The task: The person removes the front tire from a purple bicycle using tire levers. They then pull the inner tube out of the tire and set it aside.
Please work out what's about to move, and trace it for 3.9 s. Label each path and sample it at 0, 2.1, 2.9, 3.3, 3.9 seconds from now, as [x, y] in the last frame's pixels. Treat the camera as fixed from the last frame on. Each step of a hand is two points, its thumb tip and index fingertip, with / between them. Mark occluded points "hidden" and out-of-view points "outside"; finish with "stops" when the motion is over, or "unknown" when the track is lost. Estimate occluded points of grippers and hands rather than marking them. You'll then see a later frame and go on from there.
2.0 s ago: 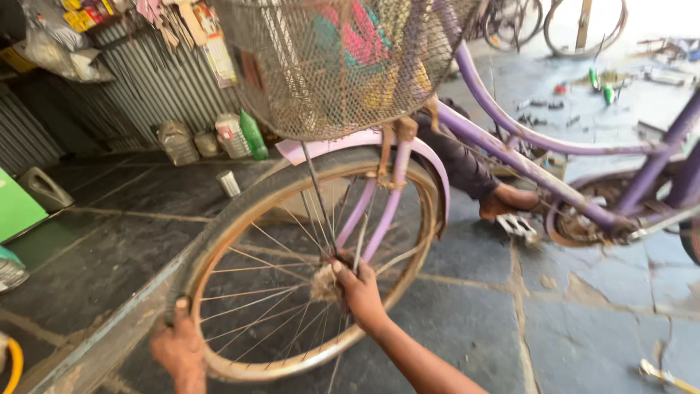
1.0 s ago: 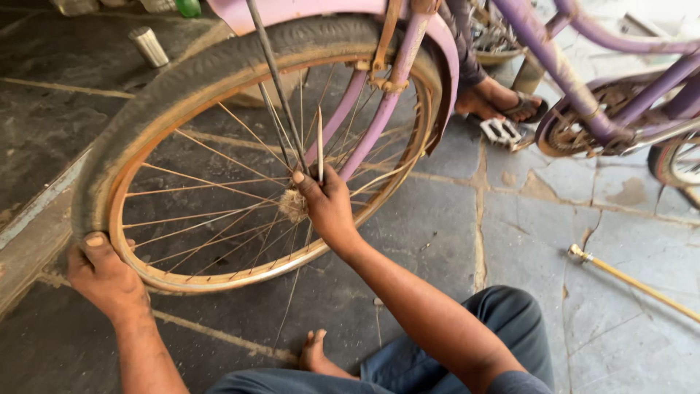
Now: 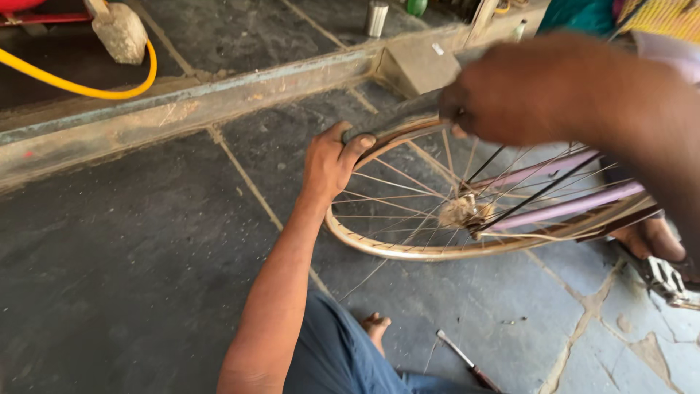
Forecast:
bicycle front wheel with tire: [476, 181] hidden [443, 178] [441, 175] [510, 177]
metal tire lever with red handle: hidden [424, 336] [436, 357] stops
right hand: [464, 122]/[473, 117] [410, 344]/[407, 339] [487, 246]/[524, 228] [472, 245]/[494, 243] [404, 292]/[420, 282]

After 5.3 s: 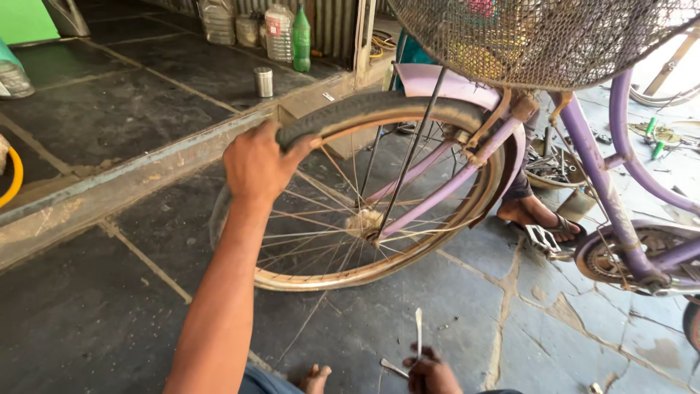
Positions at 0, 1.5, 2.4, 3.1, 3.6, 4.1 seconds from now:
bicycle front wheel with tire: [361, 197] [362, 198] [367, 198] [370, 189] [363, 201] [345, 202]
metal tire lever with red handle: [419, 341] hidden [326, 205] [292, 211] [276, 215] [272, 204]
left hand: [322, 142]/[279, 136] [370, 112]/[365, 96] [255, 194]/[232, 188] [249, 199]/[241, 195] [311, 97]/[266, 31] [361, 135]/[342, 103]
right hand: [414, 358]/[412, 338] [335, 205]/[346, 183] [388, 221]/[378, 204] [303, 206]/[300, 192] [298, 240]/[292, 225] [290, 230]/[295, 207]

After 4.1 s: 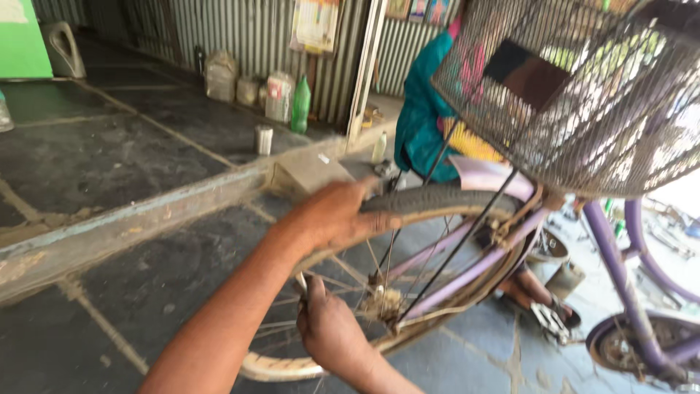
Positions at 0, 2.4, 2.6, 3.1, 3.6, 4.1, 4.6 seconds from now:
bicycle front wheel with tire: [377, 287] hidden [376, 284] [382, 277] [369, 263] [358, 263] [355, 257]
metal tire lever with red handle: [304, 288] outside outside outside outside outside outside
right hand: [303, 309]/[310, 283] outside outside outside outside outside outside

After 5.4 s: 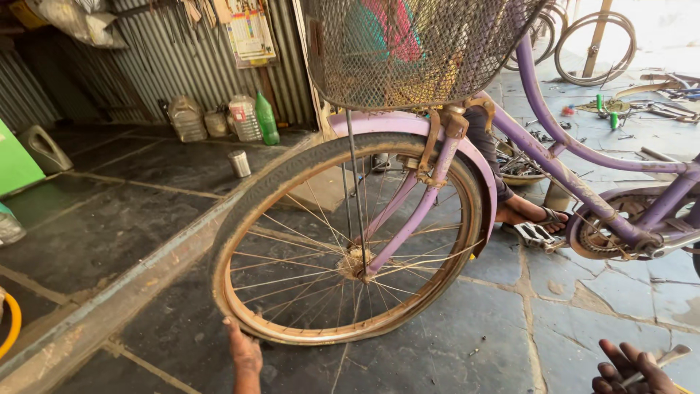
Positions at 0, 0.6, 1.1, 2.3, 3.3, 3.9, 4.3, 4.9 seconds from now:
bicycle front wheel with tire: [350, 243] [343, 257] [350, 252] [313, 257] [321, 252] hidden hidden [355, 239]
metal tire lever with red handle: [647, 370] [576, 348] outside hidden [256, 280] [303, 373] outside outside
left hand: [219, 307]/[236, 294] [240, 249]/[214, 254] [217, 294]/[211, 290] [238, 279]/[242, 278] [288, 227]/[266, 194] unknown
right hand: [650, 343]/[625, 335] [549, 333]/[542, 329] outside [222, 230]/[242, 226] [270, 304]/[267, 286] [319, 387]/[318, 377] outside outside

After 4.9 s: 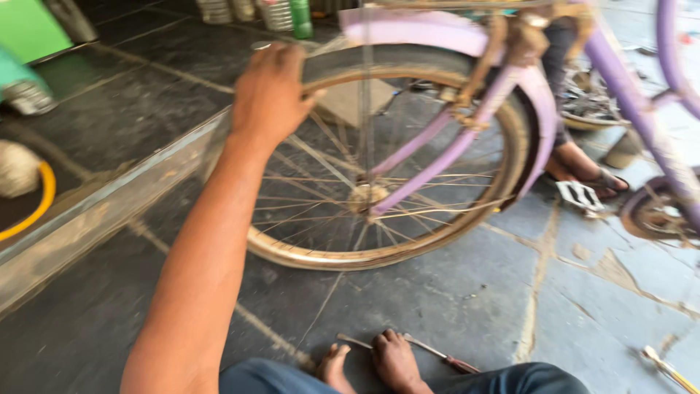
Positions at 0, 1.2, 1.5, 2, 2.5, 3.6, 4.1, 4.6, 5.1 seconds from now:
metal tire lever with red handle: [364, 345] [344, 340] stops
black rubber inner tube: hidden hidden hidden [298, 151] [285, 147] [356, 233] [363, 217] [371, 223] [367, 223]
left hand: [319, 98]/[303, 51] [258, 144]/[230, 116] [260, 152]/[239, 110] [259, 163]/[242, 113] [257, 145]/[241, 119] [251, 210]/[229, 209] [255, 215]/[241, 215] [257, 221]/[236, 218] [255, 222]/[235, 216]
right hand: [369, 344]/[374, 341] [288, 160]/[283, 152] [268, 143]/[270, 141] [288, 163]/[297, 165] [276, 155]/[263, 150] [411, 98]/[398, 91] [434, 88]/[425, 82] [423, 100]/[421, 96] [487, 88]/[458, 93]

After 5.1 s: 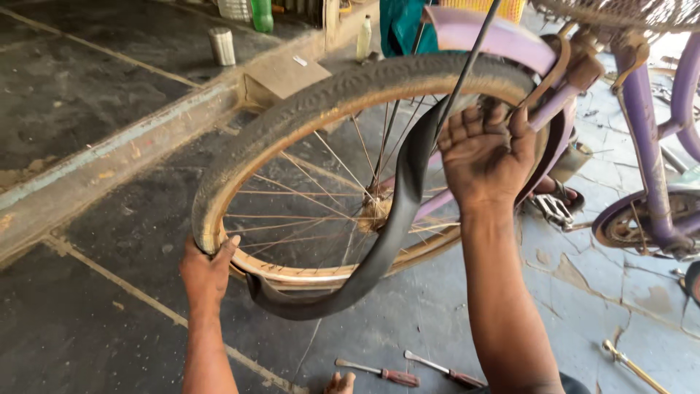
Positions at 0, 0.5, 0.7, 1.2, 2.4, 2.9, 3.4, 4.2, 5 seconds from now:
bicycle front wheel with tire: [372, 186] [367, 185] [361, 188] [362, 192] [359, 202] [361, 211] [358, 205] [352, 202] [349, 202]
black rubber inner tube: [390, 241] [388, 243] [380, 246] [397, 246] [369, 246] [379, 258] [376, 244] [365, 239] [349, 232]
left hand: [237, 239]/[209, 232] [243, 242]/[221, 230] [244, 235]/[226, 231] [245, 245]/[219, 246] [209, 253]/[213, 249] [232, 266]/[213, 247] [220, 269]/[214, 252] [197, 266]/[191, 251] [204, 254]/[202, 242]
right hand: [531, 108]/[498, 110] [455, 153]/[460, 118] [418, 152]/[443, 109] [470, 138]/[474, 109] [426, 149]/[456, 128] [430, 183]/[466, 147] [431, 230]/[441, 232] [510, 162]/[504, 169] [471, 219]/[473, 218]

